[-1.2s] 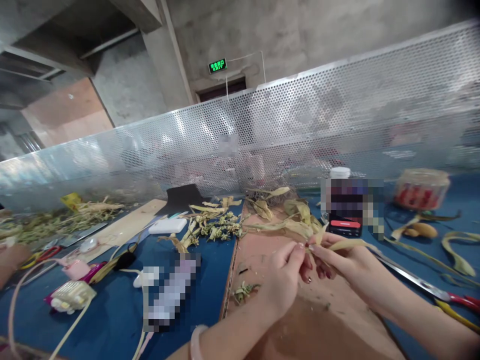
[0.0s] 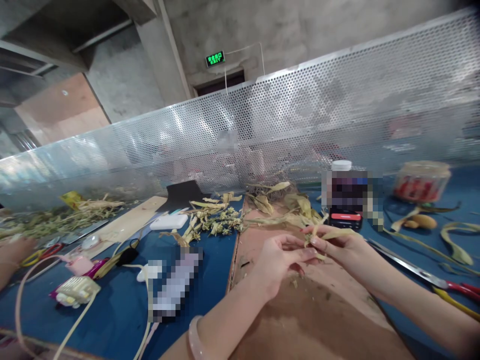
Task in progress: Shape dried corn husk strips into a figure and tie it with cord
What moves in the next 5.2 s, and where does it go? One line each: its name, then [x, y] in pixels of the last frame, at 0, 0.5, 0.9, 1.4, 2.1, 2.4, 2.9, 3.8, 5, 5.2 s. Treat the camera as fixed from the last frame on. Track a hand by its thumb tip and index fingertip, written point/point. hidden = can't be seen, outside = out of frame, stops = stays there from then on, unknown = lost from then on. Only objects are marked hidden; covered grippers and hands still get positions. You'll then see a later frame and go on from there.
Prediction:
dried corn husk figure: [312, 239] [312, 236] [314, 240] [314, 236] [301, 235] [301, 235] [304, 236] [300, 238] [302, 235] [297, 231]
left hand: [318, 252]/[309, 248] [312, 246]/[308, 247] [312, 243]/[307, 245] [313, 239]/[298, 242] [305, 238]/[288, 231] [306, 240]/[292, 220] [313, 244]/[307, 235] [300, 242]/[293, 237] [306, 241]/[296, 232] [296, 236]/[289, 227]
right hand: [312, 240]/[312, 255] [314, 236]/[310, 250] [312, 234]/[304, 238] [315, 233]/[304, 237] [310, 248]/[293, 227] [293, 261]/[288, 224] [303, 244]/[291, 230] [298, 254]/[295, 246] [307, 236]/[306, 249] [306, 239]/[294, 241]

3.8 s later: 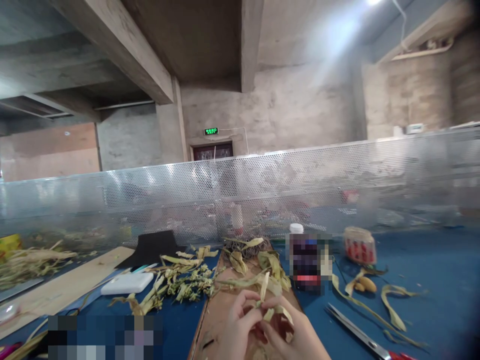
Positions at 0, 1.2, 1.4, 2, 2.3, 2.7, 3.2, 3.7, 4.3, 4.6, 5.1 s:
dried corn husk figure: [265, 304] [267, 301] [263, 297] [266, 299] [265, 305] [266, 306] [261, 309] [263, 316] [264, 314] stops
left hand: [265, 309]/[260, 303] [269, 308]/[264, 298] [261, 302]/[258, 291] [264, 307]/[263, 297] [271, 317]/[273, 307] [274, 314]/[273, 306] [275, 316]/[274, 309] [268, 324]/[274, 312] [270, 316]/[259, 316] [271, 316]/[261, 311] [269, 321]/[261, 315]
right hand: [261, 323]/[261, 314] [269, 302]/[272, 319] [269, 305]/[262, 309] [275, 307]/[270, 310] [272, 308]/[272, 303] [271, 304]/[275, 304] [269, 309]/[271, 318] [266, 311]/[275, 313] [269, 308]/[280, 319] [269, 310]/[274, 318] [269, 312]/[274, 320]

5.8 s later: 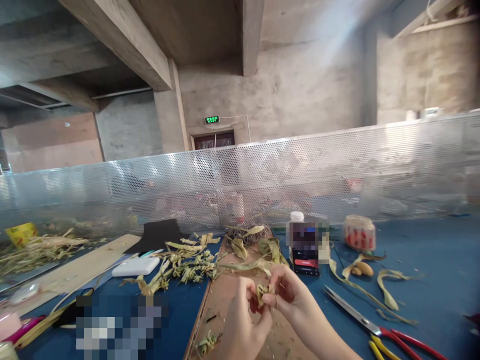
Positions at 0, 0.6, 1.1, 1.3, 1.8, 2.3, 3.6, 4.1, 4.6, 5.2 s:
dried corn husk figure: [262, 293] [267, 292] [270, 299] [271, 298] [264, 295] [263, 287] [257, 278] [261, 284] stops
left hand: [265, 301]/[257, 301] [268, 304]/[264, 305] [272, 309]/[269, 305] [272, 308]/[269, 302] [272, 301]/[262, 303] [268, 289]/[263, 296] [257, 282]/[259, 284] [260, 283]/[260, 284] [258, 280]/[264, 281] [257, 276]/[254, 290]
right hand: [266, 294]/[272, 289] [265, 294]/[265, 290] [274, 299]/[270, 294] [273, 297]/[270, 293] [264, 289]/[265, 298] [270, 296]/[256, 279] [269, 294]/[268, 302] [268, 293]/[271, 310] [272, 292]/[275, 308] [271, 293]/[277, 310]

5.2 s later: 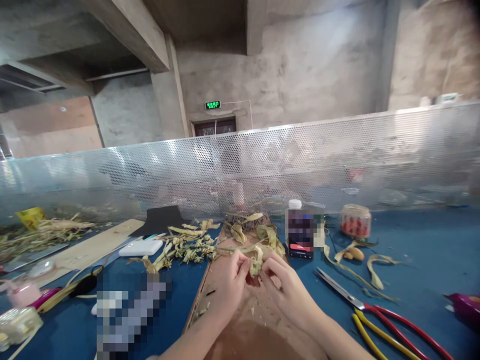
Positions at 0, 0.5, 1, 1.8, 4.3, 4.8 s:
left hand: [251, 257]/[249, 269] [245, 254]/[246, 265] [244, 251]/[244, 263] [246, 253]/[244, 254] [249, 256]/[247, 260] [257, 263]/[253, 270]
right hand: [264, 272]/[269, 286] [259, 273]/[258, 282] [264, 276]/[264, 284] [263, 274]/[259, 278] [267, 274]/[264, 279] [267, 273]/[264, 280]

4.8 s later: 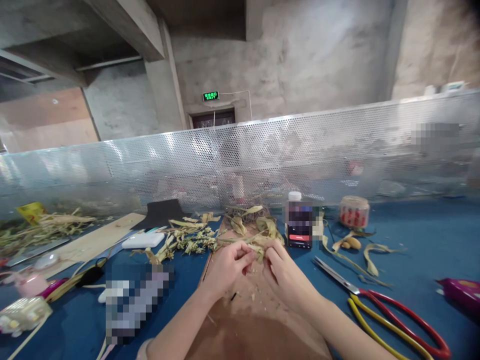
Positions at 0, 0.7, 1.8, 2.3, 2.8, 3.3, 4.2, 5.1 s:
dried corn husk figure: [258, 253] [262, 253] [251, 258] [250, 257] [254, 256] [253, 255] [247, 261] [253, 268]
left hand: [257, 253]/[253, 259] [257, 258]/[256, 256] [245, 247]/[248, 254] [243, 243]/[244, 252] [247, 244]/[253, 247] [255, 251]/[257, 251] [257, 256]/[255, 257] [263, 271]/[258, 268]
right hand: [267, 262]/[264, 269] [274, 263]/[274, 268] [265, 269]/[265, 274] [265, 265]/[261, 270] [271, 266]/[265, 267] [265, 258]/[261, 265] [269, 251]/[267, 234] [265, 267]/[274, 279]

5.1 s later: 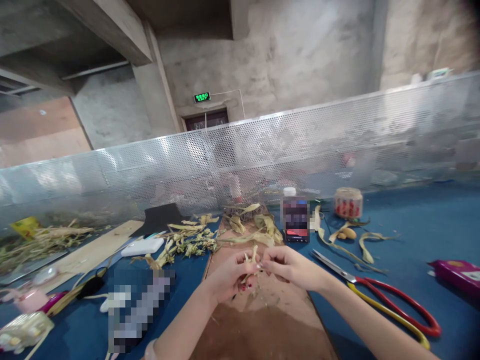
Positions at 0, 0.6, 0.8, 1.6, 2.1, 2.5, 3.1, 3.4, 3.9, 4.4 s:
dried corn husk figure: [251, 266] [250, 262] [248, 261] [251, 265] [249, 264] [259, 269] [246, 248] stops
left hand: [261, 268]/[256, 266] [259, 266]/[256, 264] [257, 261]/[254, 259] [256, 259]/[257, 261] [258, 263]/[258, 262] [268, 271]/[266, 271] [248, 246]/[252, 243] [252, 250]/[254, 241] [250, 250]/[252, 251] [249, 248]/[251, 249]
right hand: [263, 264]/[272, 275] [264, 258]/[274, 270] [261, 259]/[264, 273] [258, 260]/[269, 278] [260, 255]/[265, 271] [258, 250]/[260, 258] [257, 255]/[268, 272] [251, 257]/[252, 274] [248, 258]/[249, 273] [249, 267]/[254, 280]

